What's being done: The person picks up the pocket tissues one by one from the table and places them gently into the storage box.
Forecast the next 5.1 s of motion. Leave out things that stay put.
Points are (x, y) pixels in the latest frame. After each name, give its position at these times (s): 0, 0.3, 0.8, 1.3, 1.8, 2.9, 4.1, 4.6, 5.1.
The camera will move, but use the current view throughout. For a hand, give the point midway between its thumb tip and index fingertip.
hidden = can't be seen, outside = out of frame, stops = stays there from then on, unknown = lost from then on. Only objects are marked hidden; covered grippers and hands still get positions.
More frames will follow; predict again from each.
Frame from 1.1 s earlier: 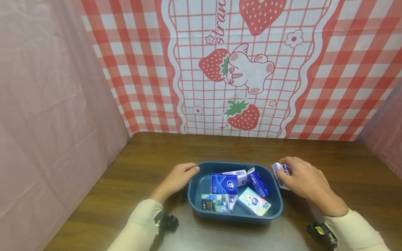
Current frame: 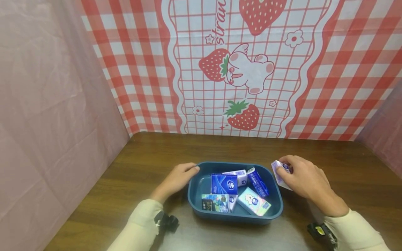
light purple and white pocket tissue pack: (282, 174) (281, 174) (281, 172) (280, 172) (279, 172) (273, 179) (266, 185) (264, 187) (261, 190)
right hand: (279, 164) (279, 163) (280, 162) (279, 162) (278, 162) (271, 168) (265, 175) (261, 178) (258, 180)

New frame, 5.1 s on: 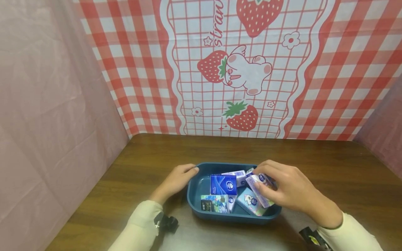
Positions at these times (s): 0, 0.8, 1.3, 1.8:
light purple and white pocket tissue pack: (260, 190) (257, 191) (256, 191) (253, 197)

